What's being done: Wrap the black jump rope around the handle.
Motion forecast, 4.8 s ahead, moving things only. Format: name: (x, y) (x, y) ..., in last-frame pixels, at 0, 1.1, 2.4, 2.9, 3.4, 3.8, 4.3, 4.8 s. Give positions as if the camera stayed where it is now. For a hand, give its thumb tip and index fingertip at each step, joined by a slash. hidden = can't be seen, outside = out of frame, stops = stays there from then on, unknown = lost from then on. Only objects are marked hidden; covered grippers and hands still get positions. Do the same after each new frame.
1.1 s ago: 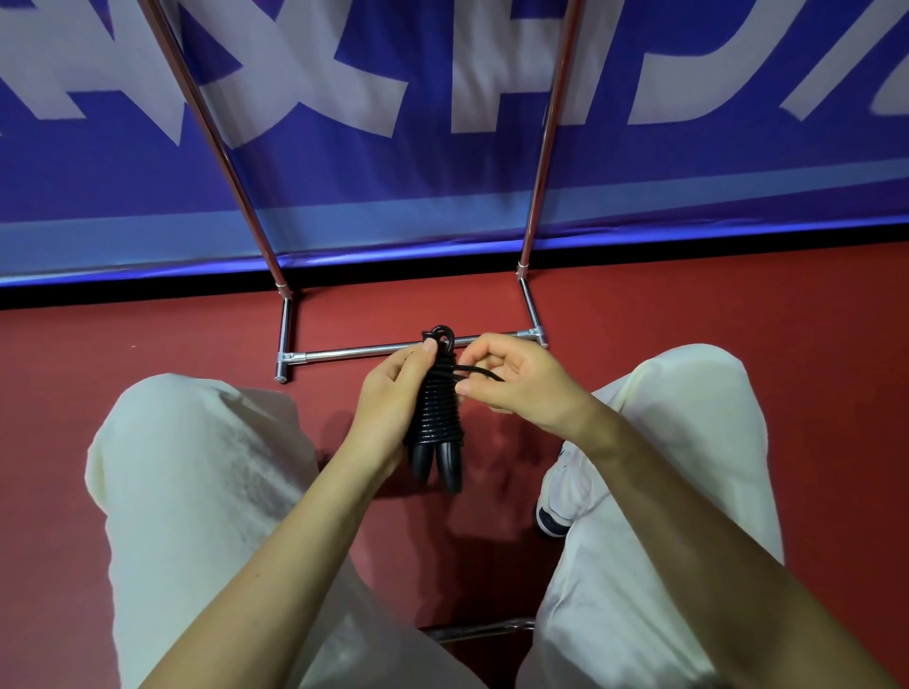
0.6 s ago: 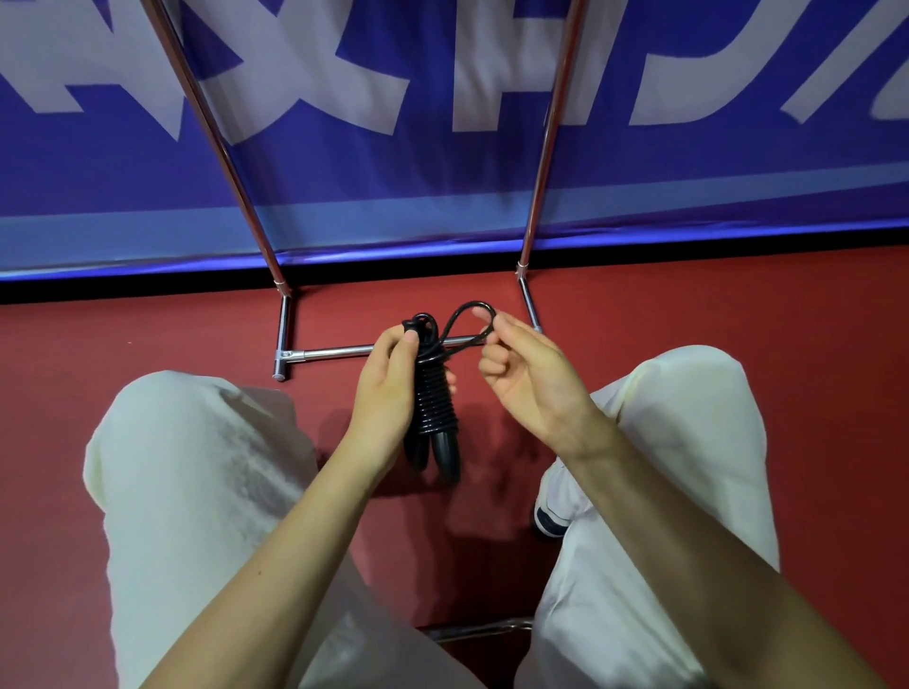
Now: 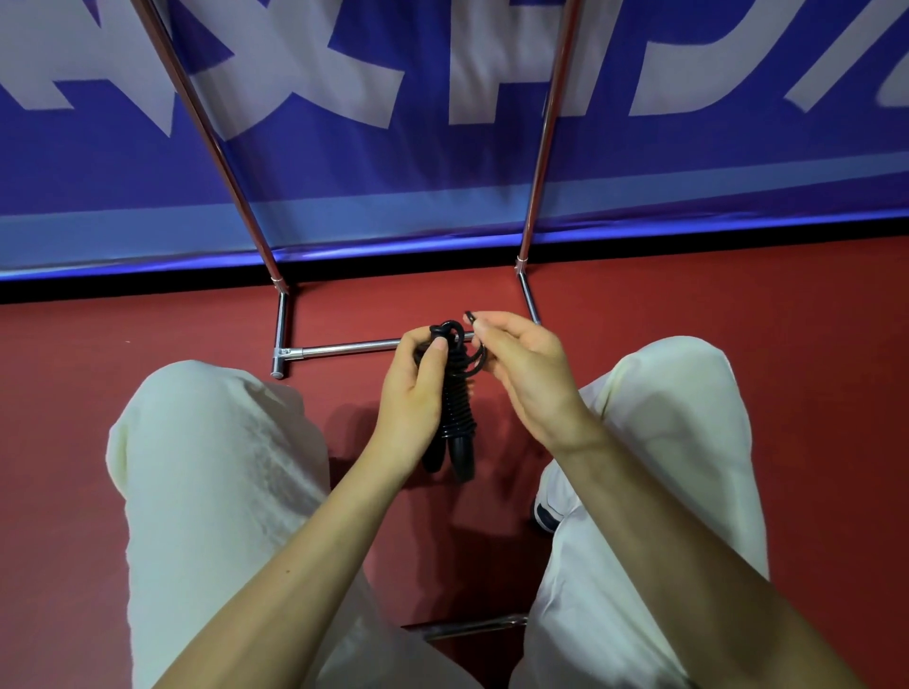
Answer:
left hand: (449, 333)/(462, 330) (413, 329)/(451, 351) (429, 325)/(458, 315) (442, 338)/(464, 334) (441, 331)/(462, 316) (425, 325)/(443, 317) (427, 336)/(449, 321) (430, 334)/(449, 335)
right hand: (477, 327)/(464, 319) (449, 347)/(443, 343) (458, 345)/(450, 337) (462, 345)/(458, 332) (461, 355)/(450, 348) (439, 355)/(433, 347) (430, 354)/(438, 341) (453, 358)/(450, 357)

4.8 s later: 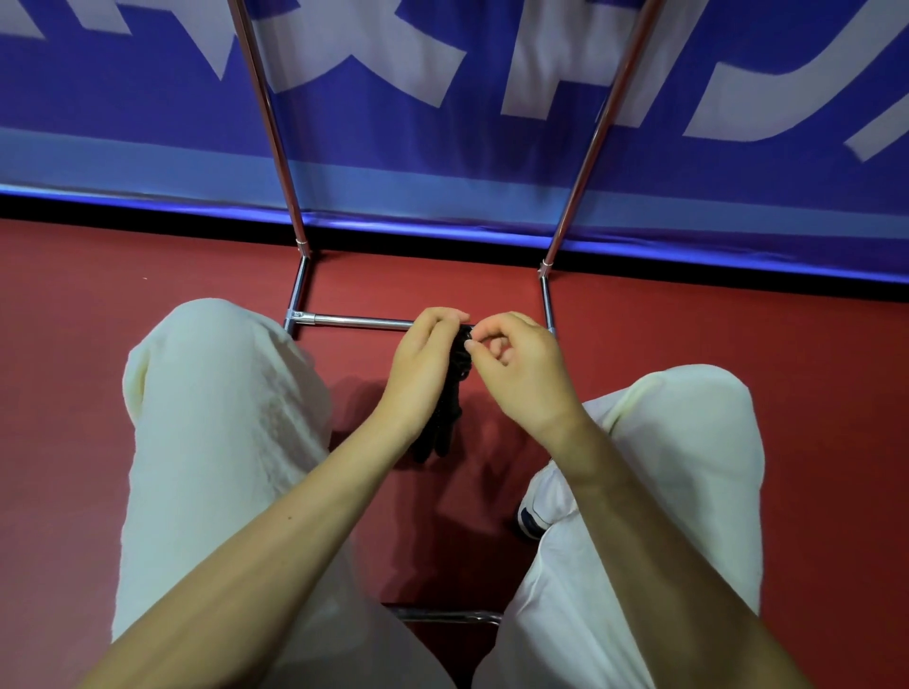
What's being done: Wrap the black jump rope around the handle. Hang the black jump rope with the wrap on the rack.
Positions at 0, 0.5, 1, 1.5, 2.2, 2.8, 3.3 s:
black jump rope: (449, 393) (447, 389) (490, 271) outside outside outside outside
left hand: (453, 316)/(472, 321) (457, 309)/(466, 328) (495, 171)/(515, 179) outside outside outside outside
right hand: (471, 345)/(470, 343) (488, 328)/(488, 328) (491, 186)/(500, 147) outside outside outside outside

